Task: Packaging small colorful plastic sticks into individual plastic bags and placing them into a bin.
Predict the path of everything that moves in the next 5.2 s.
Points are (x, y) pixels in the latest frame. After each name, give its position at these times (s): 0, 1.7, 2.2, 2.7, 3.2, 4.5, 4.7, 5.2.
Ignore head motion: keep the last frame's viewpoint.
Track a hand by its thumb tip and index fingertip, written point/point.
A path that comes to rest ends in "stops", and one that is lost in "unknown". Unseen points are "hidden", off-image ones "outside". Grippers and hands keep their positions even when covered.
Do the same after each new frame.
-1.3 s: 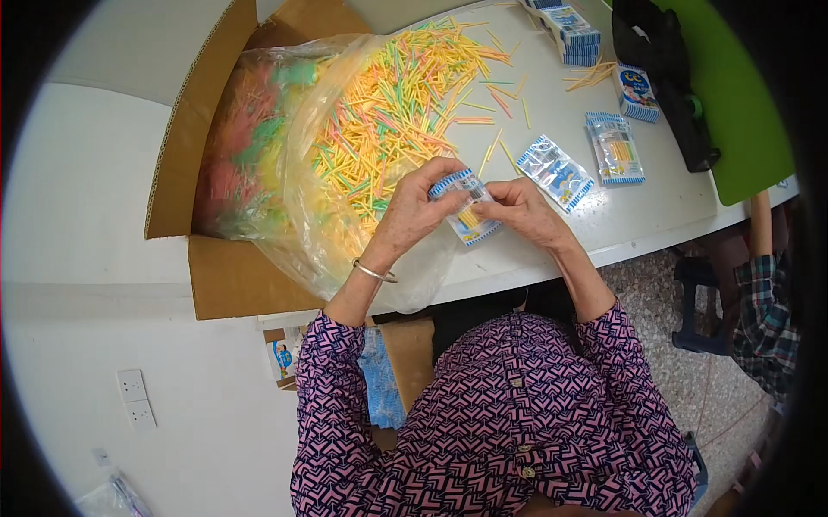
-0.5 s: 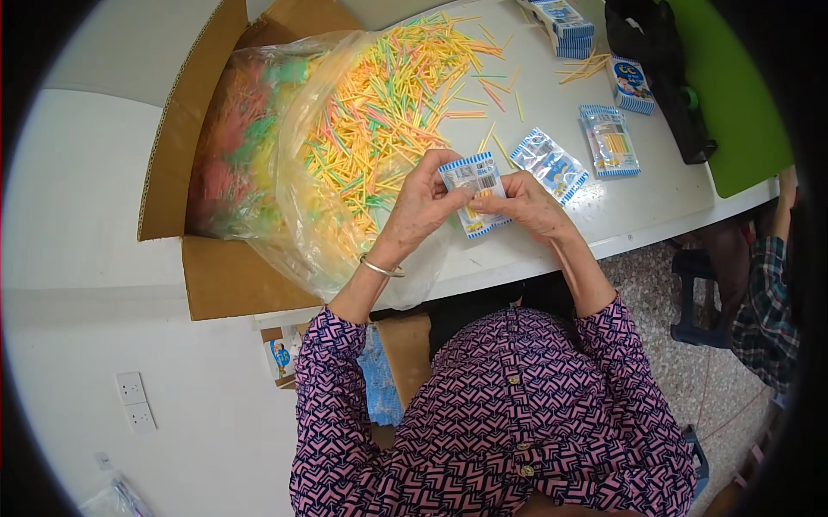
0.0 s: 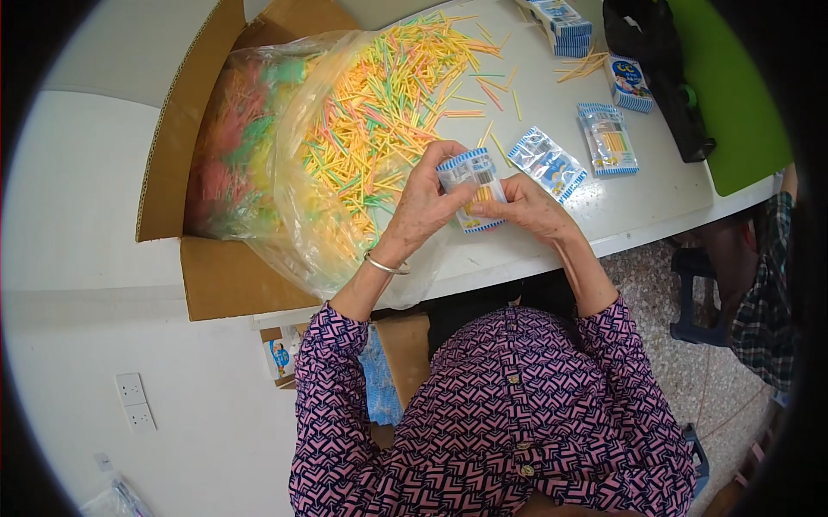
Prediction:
blue-striped plastic pouch: (474, 190) (619, 139) stops
blue-striped plastic pouch: (547, 164) (506, 181) (476, 214) (430, 254) (413, 310) (416, 318) stops
large clear plastic bag of sticks: (301, 156) (301, 156) (301, 156) (301, 156) (299, 186) (300, 180) stops
left hand: (476, 186)/(465, 155) (496, 174)/(491, 168) (461, 191)/(457, 190) (383, 196)/(383, 199) (325, 268)/(317, 267) (344, 237)/(338, 218) (340, 235)/(337, 216) (345, 220)/(341, 210)
right hand: (475, 210)/(471, 211) (512, 176)/(511, 171) (480, 197)/(483, 196) (440, 232)/(438, 226) (416, 300)/(419, 295) (415, 309)/(420, 303) stops

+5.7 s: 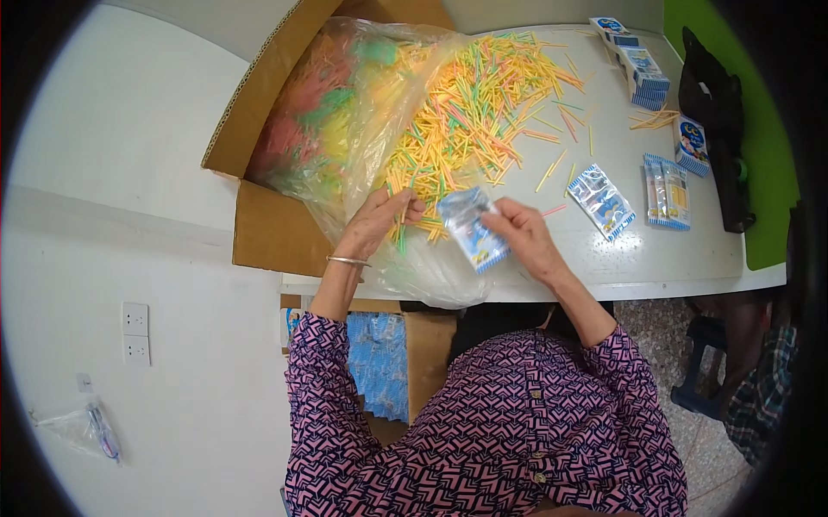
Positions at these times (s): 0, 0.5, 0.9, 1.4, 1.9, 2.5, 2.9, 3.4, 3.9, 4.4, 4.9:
blue-striped plastic pouch: (474, 229) (485, 225) (483, 227) (484, 235) (484, 243) (480, 233) (469, 222) (469, 221) (469, 209) (479, 208) (495, 215)
bunch of colorful sticks: (402, 211) (415, 192) (408, 184) (414, 178) (430, 185) (450, 197) (437, 194) (458, 209) (471, 214) (481, 216) (495, 223)
left hand: (410, 197)/(412, 197) (415, 181)/(424, 185) (411, 172)/(420, 173) (414, 160)/(435, 171) (438, 167)/(459, 176) (448, 190)/(468, 184) (401, 175)/(419, 168) (425, 165)/(432, 159) (397, 147)/(399, 134) (480, 203)/(474, 169) (497, 207)/(495, 173)
right hand: (483, 223)/(478, 230) (495, 214)/(489, 220) (492, 217)/(487, 226) (491, 224)/(486, 234) (491, 232)/(485, 240) (487, 223)/(481, 222) (479, 214)/(474, 212) (482, 213)/(474, 207) (487, 204)/(476, 194) (490, 220)/(480, 216) (504, 223)/(494, 218)

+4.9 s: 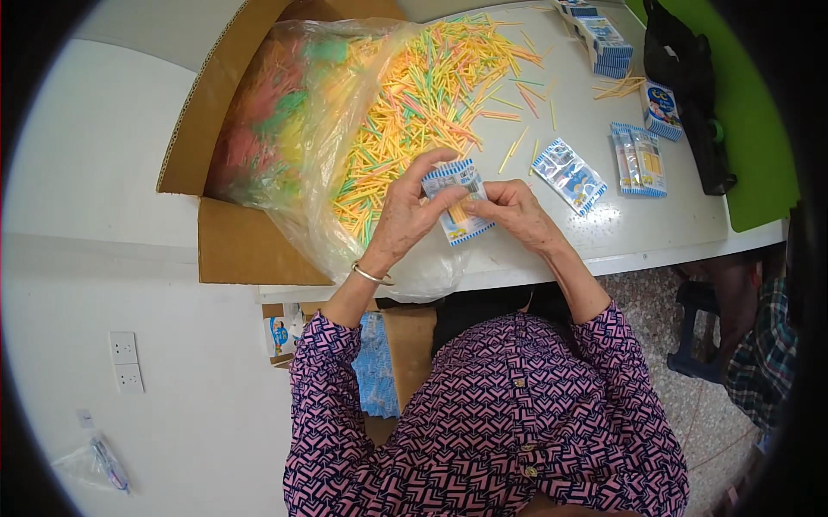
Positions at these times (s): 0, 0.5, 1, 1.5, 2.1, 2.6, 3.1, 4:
blue-striped plastic pouch: (458, 202) (467, 208) (469, 228) (468, 231) (471, 220) (484, 205) (641, 157) (652, 161)
bunch of colorful sticks: (459, 209) (471, 215) (472, 234) (473, 237) (478, 228) (488, 215) (642, 168) (655, 167)
left hand: (459, 193)/(454, 159) (435, 178)/(439, 176) (445, 211)/(446, 214) (437, 213)/(439, 213) (412, 179)/(408, 181) (473, 204)/(470, 180) (505, 189)/(502, 155) (508, 209)/(504, 193)
right hand: (468, 208)/(458, 204) (471, 221)/(463, 219) (470, 239)/(467, 240) (471, 242)/(463, 238) (479, 233)/(469, 228) (488, 216)/(477, 211) (643, 164)/(634, 157) (572, 173)/(577, 163)

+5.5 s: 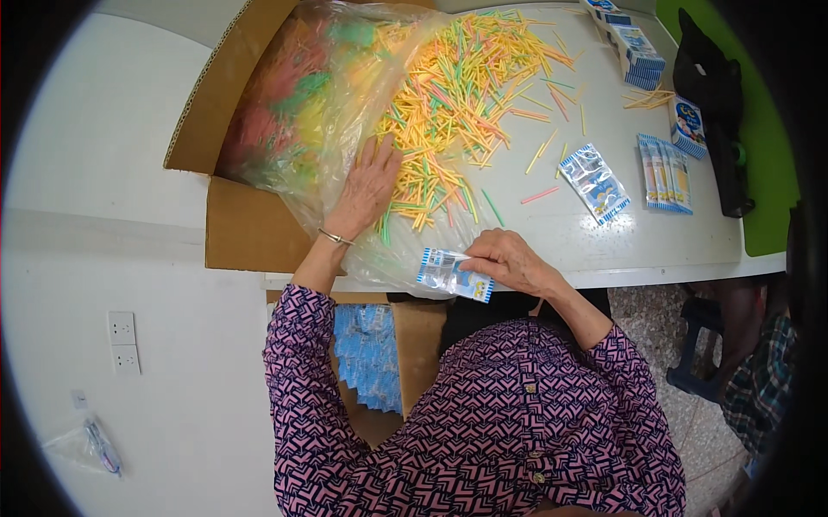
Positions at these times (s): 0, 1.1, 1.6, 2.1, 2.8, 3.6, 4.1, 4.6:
blue-striped plastic pouch: (455, 274) (456, 247) (446, 144) (437, 143) (467, 199) (458, 196) (468, 196) (485, 200)
bunch of colorful sticks: hidden hidden (394, 157) (404, 166) (388, 144) (437, 177) (472, 204) (489, 210)
left hand: (385, 177)/(399, 151) (396, 162)/(392, 147) (401, 141)/(418, 137) (408, 141)/(418, 146) (373, 117)/(399, 124) (396, 141)/(427, 135) (447, 168)/(450, 147) (482, 188)/(478, 159)
right hand: (466, 269)/(469, 263) (465, 250)/(466, 257) (449, 148)/(438, 149) (446, 146)/(438, 144) (483, 195)/(475, 200) (477, 193)/(466, 194) (481, 191)/(468, 187) (493, 206)/(481, 200)

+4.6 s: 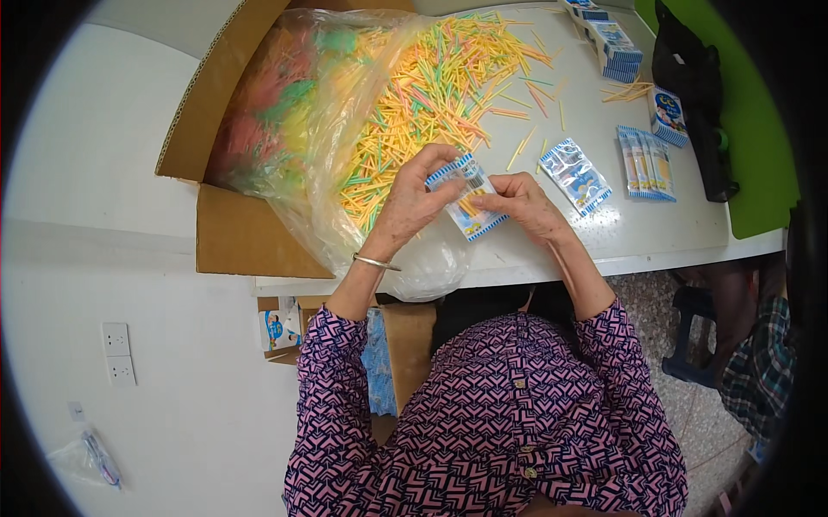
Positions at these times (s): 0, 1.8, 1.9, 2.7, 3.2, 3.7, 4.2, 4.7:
blue-striped plastic pouch: (467, 196) (660, 165) stops
blue-striped plastic pouch: (576, 176) (576, 176) (576, 176) (578, 170) (504, 211) (490, 233) (447, 282) (447, 280)
bunch of colorful sticks: (471, 206) (660, 171) stops
left hand: (464, 186)/(460, 158) (478, 197)/(475, 167) (478, 198)/(476, 168) (501, 191)/(498, 166) (486, 199)/(480, 196) (465, 209)/(461, 205) (415, 211)/(395, 187) (393, 180)/(386, 171)
right hand: (476, 202)/(464, 197) (660, 164)/(663, 169) (661, 163)/(664, 167) (587, 164)/(590, 158) (512, 205)/(513, 191) (495, 221)/(501, 222) (454, 270)/(455, 263) (454, 268)/(456, 262)

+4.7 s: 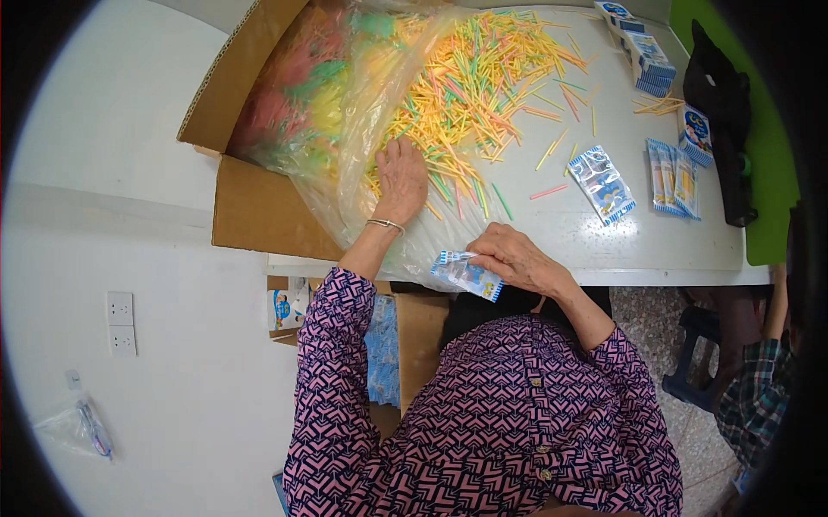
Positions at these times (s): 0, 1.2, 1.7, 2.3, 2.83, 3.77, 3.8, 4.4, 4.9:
blue-striped plastic pouch: (467, 275) (483, 208) (488, 212) (482, 204) (481, 202) (502, 207) (503, 207) (502, 210) (515, 208)
bunch of colorful sticks: hidden (417, 135) (440, 157) (457, 168) (476, 198) (499, 215) (500, 215) (498, 214) (510, 216)
left hand: (418, 169)/(412, 159) (417, 114)/(435, 121) (449, 144)/(478, 158) (423, 135)/(436, 135) (432, 128)/(432, 127) (498, 191)/(494, 164) (498, 191)/(495, 165) (499, 200)/(496, 174) (503, 199)/(498, 172)
right hand: (475, 263)/(477, 258) (496, 198)/(487, 207) (500, 204)/(489, 206) (496, 196)/(486, 195) (497, 196)/(487, 191) (505, 205)/(492, 199) (505, 206)/(493, 200) (506, 215)/(495, 216) (515, 206)/(503, 205)

